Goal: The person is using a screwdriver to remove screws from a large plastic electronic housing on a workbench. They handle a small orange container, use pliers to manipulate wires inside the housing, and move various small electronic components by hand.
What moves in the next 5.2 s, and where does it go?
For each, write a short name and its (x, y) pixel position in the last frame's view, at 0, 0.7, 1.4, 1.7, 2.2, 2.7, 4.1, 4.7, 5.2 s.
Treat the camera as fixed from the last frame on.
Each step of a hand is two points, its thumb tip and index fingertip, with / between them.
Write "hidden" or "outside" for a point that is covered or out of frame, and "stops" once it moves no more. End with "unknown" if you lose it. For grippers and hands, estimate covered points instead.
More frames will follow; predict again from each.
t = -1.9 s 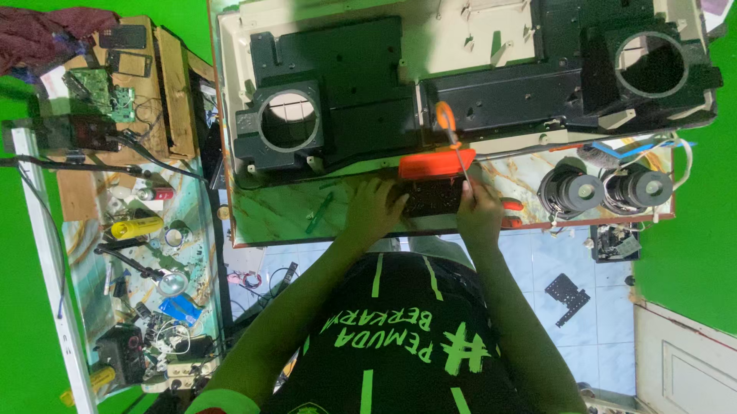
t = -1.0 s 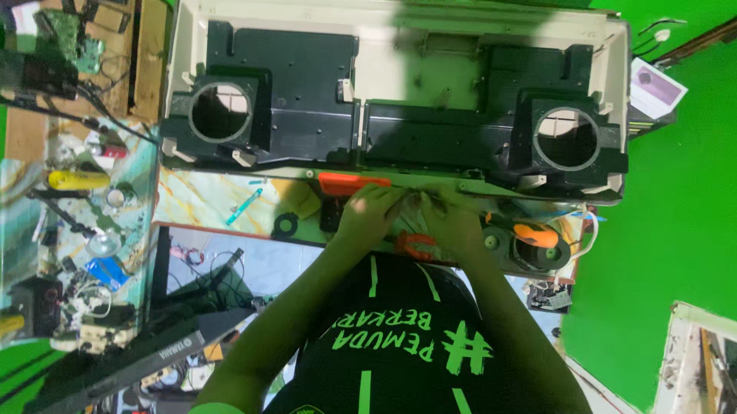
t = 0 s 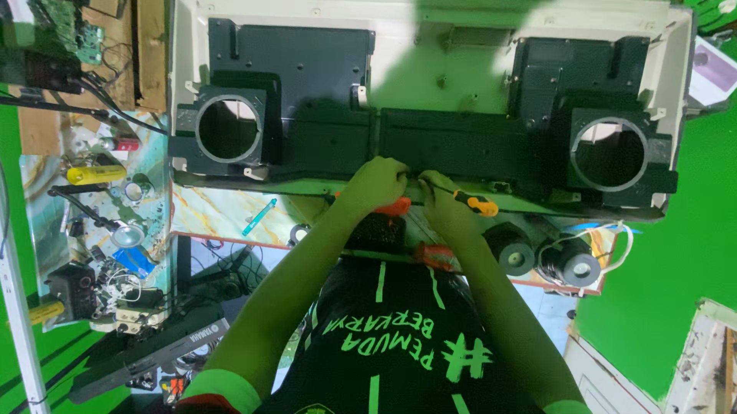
orange-handled screwdriver: (466, 200) (432, 204) (429, 191) (432, 192) (457, 190) (446, 186) (460, 181) (462, 187) (463, 198)
left hand: (403, 178)/(408, 171) (428, 211)/(444, 188) (421, 196)/(425, 184) (431, 205)/(435, 184) (443, 199)/(455, 172) (444, 207)/(453, 183) (448, 189)/(452, 182) (440, 192)/(445, 167) (403, 192)/(405, 179)
right hand: (425, 187)/(425, 181) (427, 197)/(428, 177) (433, 210)/(427, 175) (430, 206)/(421, 162) (452, 199)/(460, 161) (447, 204)/(453, 173) (442, 186)/(457, 161) (448, 193)/(457, 183) (448, 199)/(451, 188)

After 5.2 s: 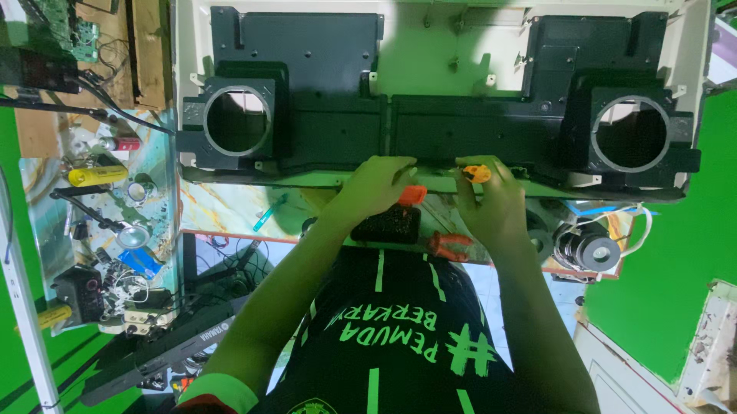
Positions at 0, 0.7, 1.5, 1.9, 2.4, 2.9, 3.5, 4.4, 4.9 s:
orange-handled screwdriver: (474, 174) (488, 183) (489, 166) (482, 169) (495, 172) (462, 169) (490, 170) (429, 170) (391, 208)
left hand: (412, 172)/(412, 159) (415, 177)/(415, 154) (392, 168)/(397, 161) (400, 169)/(402, 162) (398, 170)/(402, 159) (389, 173)/(391, 169) (392, 170)/(398, 164) (401, 191)/(404, 181) (377, 218)/(382, 225)
right hand: (458, 176)/(462, 164) (474, 184)/(477, 170) (451, 167)/(454, 164) (447, 169)/(449, 167) (452, 175)/(458, 175) (430, 170)/(432, 167) (443, 170)/(446, 165) (438, 198)/(438, 190) (383, 233)/(388, 222)

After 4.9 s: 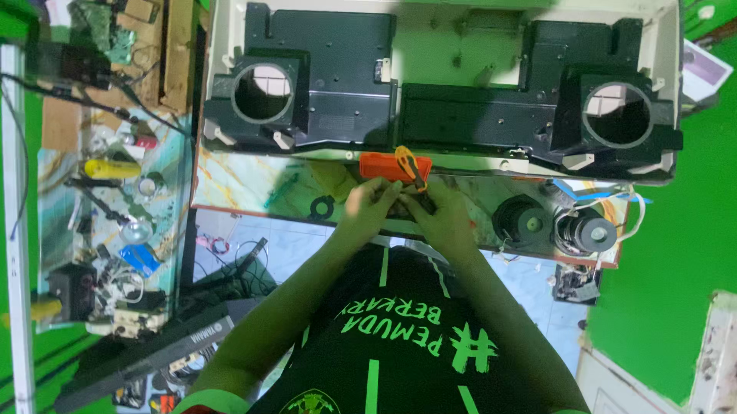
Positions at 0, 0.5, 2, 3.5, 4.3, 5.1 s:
orange-handled screwdriver: (412, 175) (476, 195) (532, 157) (498, 139) (486, 114) (491, 108)
left hand: (397, 188)/(400, 197) (409, 201)/(408, 189) (439, 173)/(435, 136) (494, 138)/(501, 108) (473, 142)/(477, 133) (478, 135)/(489, 117)
right hand: (404, 197)/(408, 188) (451, 208)/(449, 208) (465, 132)/(466, 128) (453, 140)/(452, 132) (499, 105)/(496, 82) (497, 104)/(509, 65)

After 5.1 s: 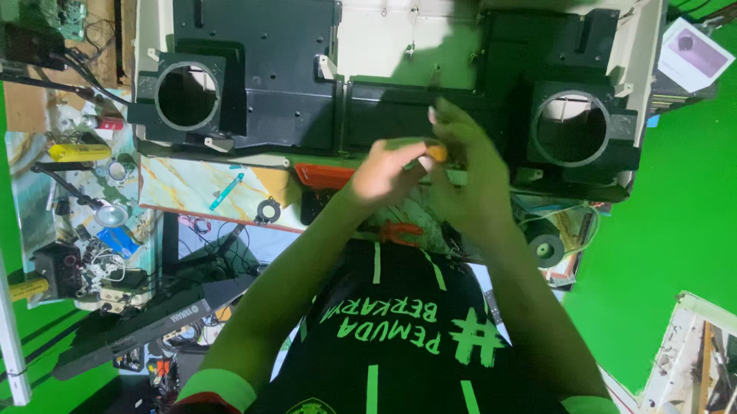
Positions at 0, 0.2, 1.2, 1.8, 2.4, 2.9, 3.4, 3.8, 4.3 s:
orange-handled screwdriver: (434, 153) (433, 151) (437, 157) (446, 154) (437, 137) (447, 140) (448, 130) (459, 136) (461, 142)
left hand: (429, 169)/(440, 152) (430, 169)/(441, 151) (424, 160)/(432, 153) (427, 163)/(427, 153) (422, 156)/(426, 146) (427, 162)/(433, 145) (409, 162)/(417, 147) stops
right hand: (431, 162)/(442, 123) (431, 162)/(446, 143) (422, 165)/(451, 134) (432, 152)/(435, 118) (467, 152)/(468, 112) (428, 162)/(430, 153) (428, 154)/(425, 144) stops

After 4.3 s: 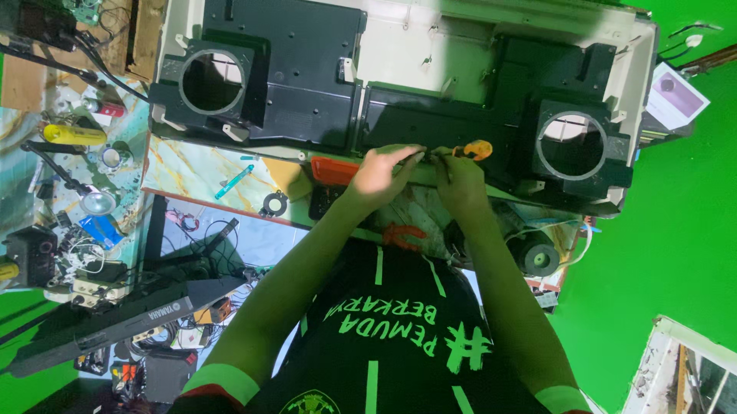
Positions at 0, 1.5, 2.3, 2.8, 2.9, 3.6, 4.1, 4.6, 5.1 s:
orange-handled screwdriver: (468, 151) (500, 163) (537, 238) (449, 201) (423, 188) (382, 190) (453, 227) (533, 218) (518, 176)
left hand: (415, 164)/(423, 150) (421, 173)/(424, 153) (398, 216)/(404, 200) (362, 226)/(362, 212) (357, 223)/(357, 213) (356, 242)/(367, 224) (389, 224)/(405, 210) (424, 192)/(440, 172) (450, 173)/(448, 139)
right hand: (438, 162)/(435, 154) (445, 170)/(445, 159) (447, 229)/(448, 222) (392, 225)/(389, 209) (375, 223)/(377, 208) (362, 226)/(365, 212) (404, 220)/(404, 205) (478, 216)/(462, 188) (465, 175)/(469, 156)

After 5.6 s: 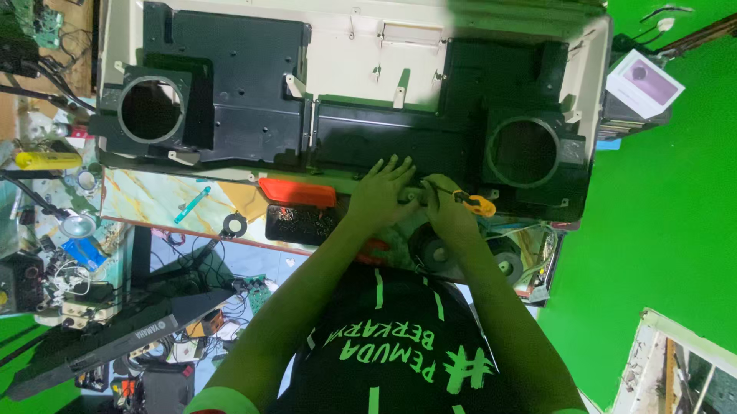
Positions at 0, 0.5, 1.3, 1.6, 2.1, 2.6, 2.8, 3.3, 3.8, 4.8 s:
orange-handled screwdriver: (468, 200) (464, 194) (443, 186) (443, 186) (451, 183) (449, 185) (446, 186) (439, 190) (442, 194) (453, 180)
left hand: (417, 202)/(412, 166) (420, 201)/(415, 164) (422, 197)/(438, 175) (423, 196)/(436, 170) (431, 193)/(446, 176) (436, 195)/(446, 174) (438, 201)/(450, 175) (436, 203)/(443, 190) (433, 208)/(443, 193) (442, 189)/(447, 182)
right hand: (427, 195)/(429, 181) (428, 195)/(426, 182) (471, 198)/(481, 166) (433, 195)/(443, 169) (445, 181)/(451, 155) (446, 200)/(443, 160) (441, 189)/(445, 163) (432, 194)/(429, 165) (436, 204)/(431, 159) (447, 195)/(460, 161)

